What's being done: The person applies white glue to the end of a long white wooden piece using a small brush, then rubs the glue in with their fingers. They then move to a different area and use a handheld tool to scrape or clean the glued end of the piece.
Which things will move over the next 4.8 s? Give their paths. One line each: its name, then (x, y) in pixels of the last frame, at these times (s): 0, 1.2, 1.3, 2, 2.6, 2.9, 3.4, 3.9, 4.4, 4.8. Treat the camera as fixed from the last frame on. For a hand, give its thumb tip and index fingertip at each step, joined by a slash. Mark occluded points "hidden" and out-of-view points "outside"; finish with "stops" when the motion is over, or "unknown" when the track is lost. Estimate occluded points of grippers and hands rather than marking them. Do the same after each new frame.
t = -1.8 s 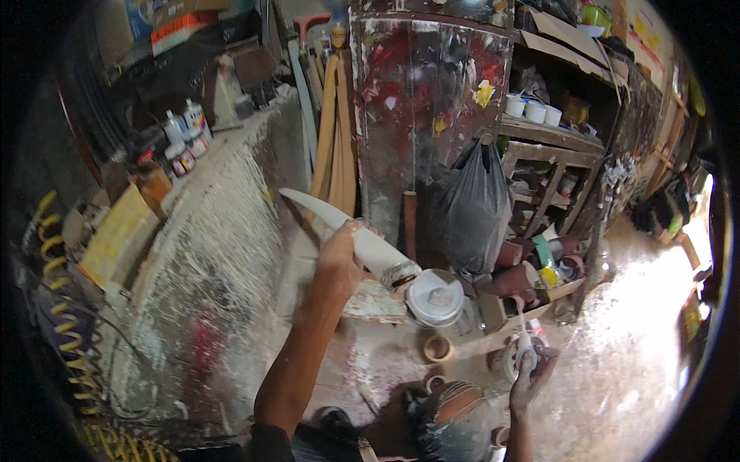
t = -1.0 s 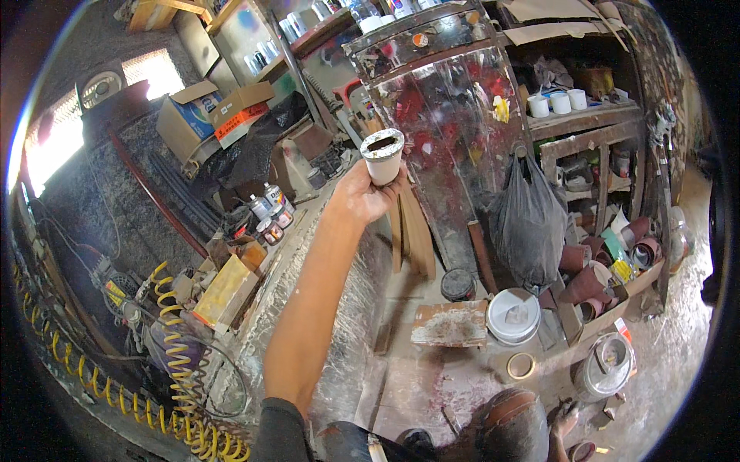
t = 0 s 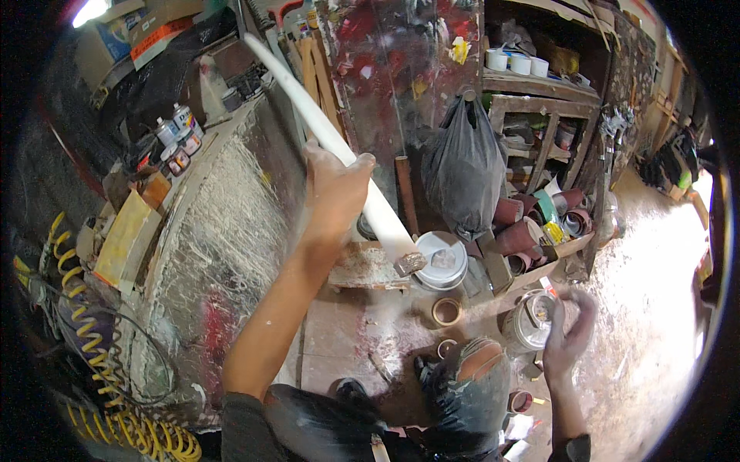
long curved white wooden sheath: (341, 156) (326, 211) (332, 213) (341, 201) (362, 190) (371, 187) (379, 191) (377, 187) (362, 187) (350, 209)
left hand: (363, 151)/(337, 142) (330, 181)/(330, 194) (332, 187)/(334, 202) (345, 180)/(339, 188) (360, 164)/(361, 174) (369, 157)/(369, 168) (370, 164)/(371, 176) (366, 163)/(367, 174) (355, 169)/(354, 175) (349, 188)/(347, 195)
right hand: (557, 306)/(561, 298) (468, 358)/(471, 353) (471, 350)/(474, 345) (446, 355)/(447, 355) (468, 298)/(472, 292) (475, 278)/(481, 270) (470, 260)/(480, 252) (457, 272)/(467, 244) (485, 307)/(492, 304) (452, 352)/(452, 349)

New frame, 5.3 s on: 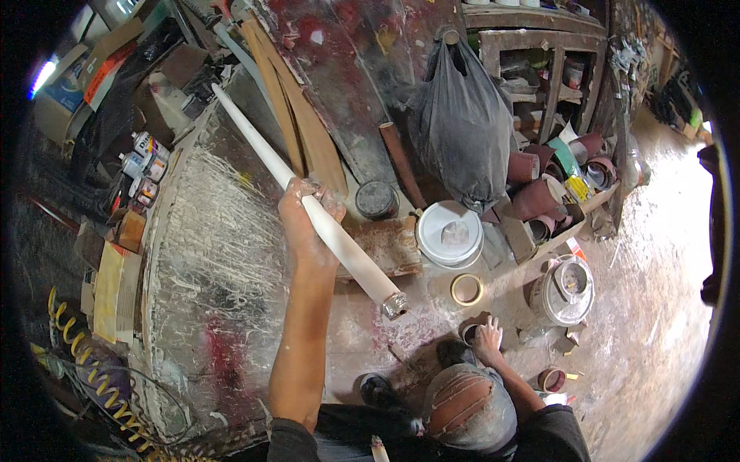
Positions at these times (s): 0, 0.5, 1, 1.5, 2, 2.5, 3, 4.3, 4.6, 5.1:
long curved white wooden sheath: (309, 204) (311, 200) (335, 204) (329, 195) (330, 193) (311, 212) (311, 222) (312, 234) stops
long narrow metal scraping blade: (402, 361) (402, 361) (402, 361) (402, 361) (402, 361) (402, 361) (419, 326) (447, 402) (456, 394) (446, 381)
left hand: (303, 178)/(309, 188) (305, 175)/(309, 189) (327, 175)/(332, 189) (320, 170)/(325, 181) (317, 166)/(320, 174) (307, 189)/(309, 199) (305, 200)/(309, 211) (297, 208)/(303, 228) stops
right hand: (475, 334)/(477, 332) (468, 322)/(471, 317) (423, 305)/(447, 290) (427, 310)/(445, 269) (426, 350)/(412, 345) (402, 352)/(388, 357) (428, 327)/(423, 321) (495, 442)/(495, 384) (480, 408)/(492, 370) (454, 398)/(467, 371)

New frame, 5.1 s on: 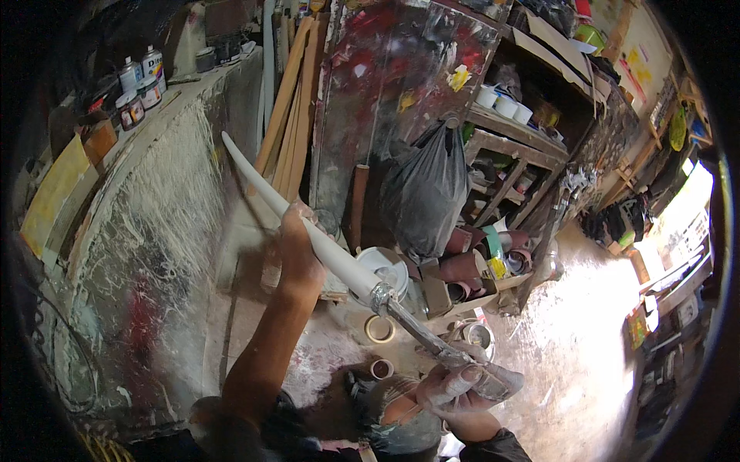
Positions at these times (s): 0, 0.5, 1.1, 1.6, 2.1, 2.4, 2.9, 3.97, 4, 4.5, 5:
long curved white wooden sheath: (305, 228) (303, 208) (282, 201) (288, 189) (303, 188) (304, 187) (298, 184) (282, 187) (282, 187) (276, 192) (283, 193)
long narrow metal scraping blade: (442, 350) (500, 376) (424, 375) (440, 375) (466, 382) (478, 373) hidden (392, 370) (392, 372) (364, 377) (368, 365)
left hand: (301, 203)/(304, 219) (305, 184)/(301, 196) (277, 171)/(283, 191) (294, 169)/(289, 179) (311, 168)/(301, 176) (309, 165)/(298, 173) (302, 165)/(305, 183) (286, 160)/(288, 177) (281, 160)/(286, 177) (273, 165)/(277, 180) (278, 170)/(282, 182)
right hand: (431, 376)/(438, 357) (525, 395)/(536, 364) (414, 406)/(443, 387) (432, 393)/(448, 378) (478, 411)/(508, 388) (506, 375)/(519, 366) (349, 317)/(351, 320) (413, 404)/(415, 378) (411, 406)/(410, 383) (383, 402)/(390, 377) (386, 391)/(402, 365)

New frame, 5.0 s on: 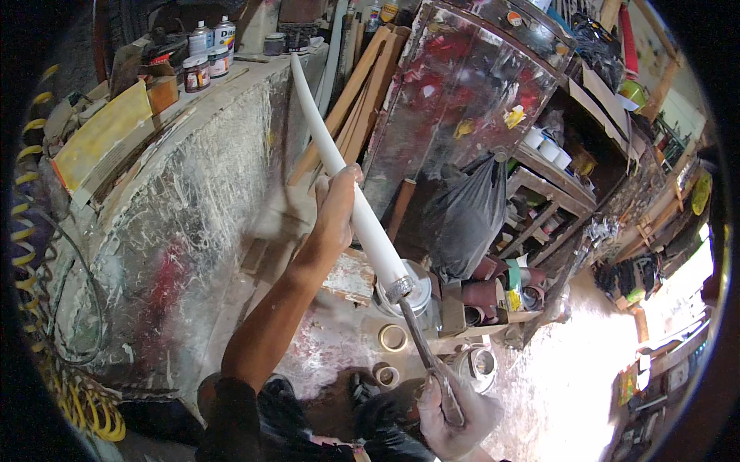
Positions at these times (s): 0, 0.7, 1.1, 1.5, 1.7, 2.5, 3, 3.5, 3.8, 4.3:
long curved white wooden sheath: (351, 191) (353, 178) (355, 139) (349, 100) (359, 91) (355, 176) (363, 179) (362, 179) (358, 187) (363, 190)
long narrow metal scraping blade: (427, 356) (522, 333) hidden hidden hidden hidden hidden hidden hidden hidden
dusty paintbrush: hidden hidden hidden hidden hidden hidden hidden hidden (411, 346) (505, 224)
left hand: (352, 168)/(352, 180) (358, 153)/(356, 164) (359, 107)/(353, 122) (334, 77)/(349, 83) (338, 72)/(353, 79) (353, 145)/(358, 159) (360, 146)/(370, 161) (357, 147)/(363, 162) (361, 160)/(362, 170) (367, 157)/(366, 173)
right hand: (425, 386)/(443, 363) (515, 352)/(508, 354) (375, 345)/(376, 343) (393, 318)/(390, 308) (400, 321)/(394, 307) (425, 327)/(416, 308) (438, 323)/(429, 302) (425, 333)/(420, 315) (407, 344)/(410, 324) (480, 286)/(457, 207)

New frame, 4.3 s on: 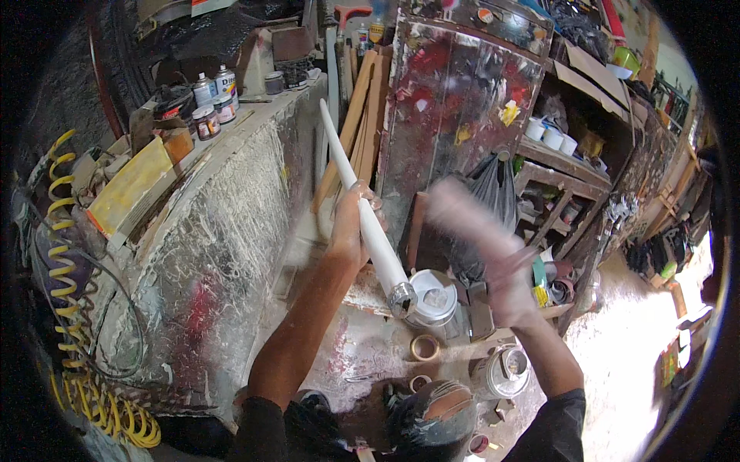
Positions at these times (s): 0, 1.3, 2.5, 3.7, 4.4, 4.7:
long curved white wooden sheath: (364, 210) (357, 197) (355, 193) (353, 204) (343, 216) (362, 248)
dusty paintbrush: (472, 223) (404, 229) (447, 243) (384, 236) (538, 327) (503, 405)
left hand: (364, 180)/(365, 194) (345, 168)/(366, 178) (353, 158)/(358, 175) (350, 173)/(356, 180) (343, 188)/(350, 196) (369, 230)/(366, 237)
right hand: (454, 282)/(427, 214) (467, 223)/(410, 173) (468, 255)/(430, 212) (482, 243)/(383, 186) (543, 307)/(534, 317) (495, 399)/(497, 403)

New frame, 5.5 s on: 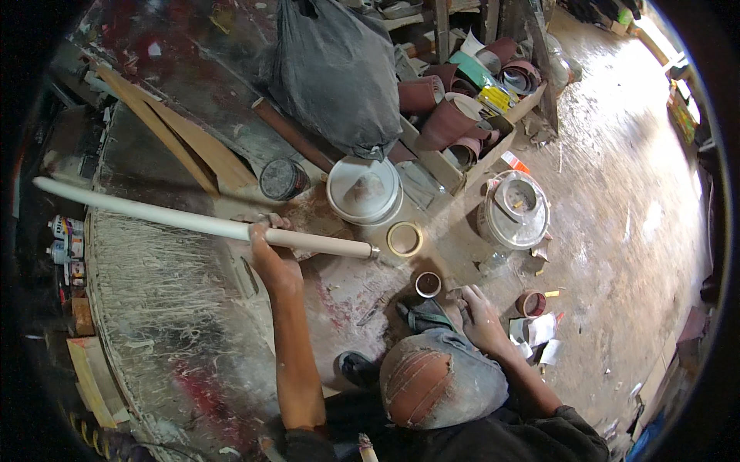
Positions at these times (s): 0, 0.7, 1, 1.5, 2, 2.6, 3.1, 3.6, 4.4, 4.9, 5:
long curved white wooden sheath: (225, 229) (450, 254) (465, 238) (438, 225) (385, 261) (460, 275) (568, 348) (565, 313) (688, 269) hidden hidden
left hand: (257, 225)/(260, 219) (386, 257)/(379, 241) (392, 253)/(389, 228) (302, 240)/(275, 235) (267, 247)/(282, 218) (396, 344)/(353, 271) outside/(510, 451) (458, 398)/(427, 354) (299, 348)/(302, 340) (260, 454)/(268, 442) (290, 427)/(297, 405)
right hand: (461, 308)/(456, 293) (481, 310)/(477, 287) (497, 265)/(501, 234) (491, 269)/(497, 246) (443, 287)/(446, 256) (526, 315)/(533, 290) (576, 328)/(570, 309) (578, 342)/(574, 317) (634, 271)/(634, 299) unknown

